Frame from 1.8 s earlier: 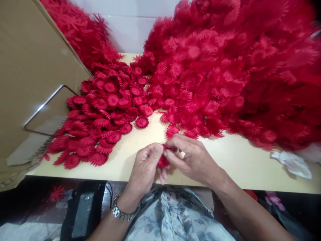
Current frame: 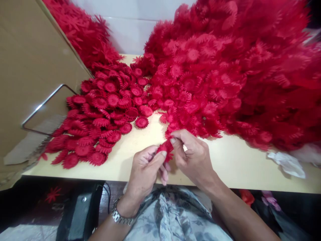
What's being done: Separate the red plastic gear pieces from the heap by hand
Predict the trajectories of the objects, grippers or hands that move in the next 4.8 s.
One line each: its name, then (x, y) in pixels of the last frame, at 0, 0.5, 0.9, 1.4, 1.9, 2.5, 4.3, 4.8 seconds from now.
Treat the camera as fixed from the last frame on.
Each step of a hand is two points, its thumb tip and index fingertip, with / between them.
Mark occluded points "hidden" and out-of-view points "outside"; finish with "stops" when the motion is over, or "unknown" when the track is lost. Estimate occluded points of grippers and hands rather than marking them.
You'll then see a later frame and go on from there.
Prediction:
stack of red plastic gear pieces: (165, 151) (159, 154) (162, 158) (158, 155) (155, 155) (163, 164) hidden (176, 139)
left hand: (167, 152)/(167, 161) (161, 147)/(158, 163) (154, 146)/(161, 163) (161, 153)/(164, 156) (159, 146)/(157, 159) (164, 156)/(165, 167) unknown
right hand: (179, 138)/(173, 139) (178, 139)/(174, 137) (166, 155)/(169, 159) (185, 134)/(182, 138) (175, 145)/(171, 147) (184, 137)/(182, 144) (236, 58)/(234, 51) (174, 146)/(180, 144)

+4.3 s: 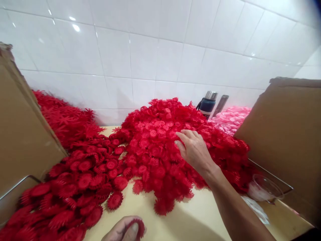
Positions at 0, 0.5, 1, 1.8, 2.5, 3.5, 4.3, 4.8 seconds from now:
stack of red plastic gear pieces: hidden (150, 224) outside outside outside outside outside outside
right hand: (176, 142)/(175, 137) (148, 236)/(153, 231) (160, 213)/(160, 218) (141, 240)/outside (145, 223)/(142, 221) (150, 210)/(153, 217) outside (152, 215)/(154, 217)

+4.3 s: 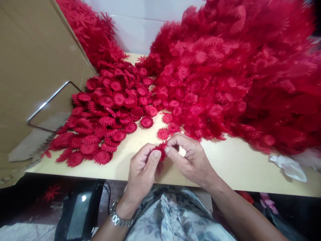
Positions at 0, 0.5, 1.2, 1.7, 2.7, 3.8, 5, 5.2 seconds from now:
stack of red plastic gear pieces: (160, 151) (157, 155) (159, 156) (156, 156) (159, 155) (164, 153) (167, 156) (163, 155)
left hand: (158, 151)/(161, 159) (158, 151)/(159, 156) (151, 151)/(157, 164) (155, 155)/(157, 156) (157, 155)/(160, 159) (166, 159)/(165, 152) (167, 158)/(164, 164) (163, 154)/(162, 156)
right hand: (167, 149)/(168, 155) (181, 136)/(181, 139) (162, 155)/(162, 159) (183, 134)/(180, 136) (164, 153)/(162, 160) (168, 148)/(169, 156) (185, 134)/(183, 139) (185, 128)/(182, 129)

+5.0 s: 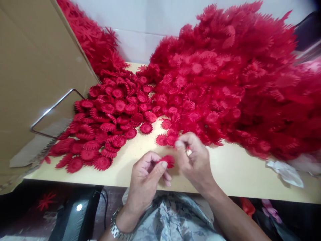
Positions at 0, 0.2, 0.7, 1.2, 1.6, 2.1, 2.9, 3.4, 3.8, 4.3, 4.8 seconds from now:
stack of red plastic gear pieces: (167, 162) (163, 160) (160, 155) (162, 159) (155, 163) (158, 164) (157, 158) (162, 159) (169, 164) (175, 162) (175, 156)
left hand: (166, 163)/(163, 170) (162, 159)/(161, 161) (160, 151)/(158, 158) (160, 156)/(162, 163) (157, 157)/(156, 161) (158, 152)/(154, 166) (154, 155)/(154, 158) (166, 157)/(163, 155) (162, 152)/(161, 155) (161, 157)/(160, 158) (174, 162)/(172, 165)
right hand: (183, 140)/(181, 144) (184, 134)/(181, 135) (167, 156)/(166, 154) (166, 157)/(167, 161) (187, 139)/(186, 142) (167, 156)/(168, 157) (182, 145)/(179, 152) (172, 153)/(170, 164) (171, 157)/(166, 153) (175, 155)/(173, 149) (169, 156)/(167, 150)

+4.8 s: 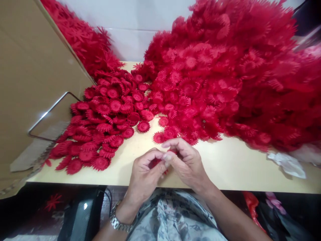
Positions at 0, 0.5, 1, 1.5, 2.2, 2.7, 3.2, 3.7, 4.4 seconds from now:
stack of red plastic gear pieces: (171, 153) (169, 155) (182, 137) hidden hidden hidden hidden hidden hidden
red plastic gear piece: (160, 165) (162, 166) (154, 142) hidden hidden hidden hidden hidden hidden
left hand: (170, 159)/(169, 162) (170, 158)/(170, 162) (154, 144)/(154, 146) (156, 143)/(159, 131) (160, 138)/(163, 125) (173, 130)/(173, 115) (186, 126)/(194, 120) (177, 136)/(186, 131) (137, 151)/(142, 145)
right hand: (165, 154)/(163, 148) (170, 159)/(163, 145) (185, 136)/(179, 129) (167, 145)/(157, 130) (177, 128)/(171, 130) (244, 44)/(242, 46) (233, 51)/(239, 38) (192, 77)/(188, 76) (145, 128)/(147, 133)

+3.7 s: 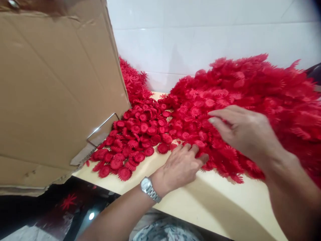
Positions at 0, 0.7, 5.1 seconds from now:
left hand: (195, 164)/(203, 161) (157, 169)/(162, 164) (175, 154)/(180, 148)
right hand: (212, 119)/(208, 116) (166, 150)/(167, 155) unknown

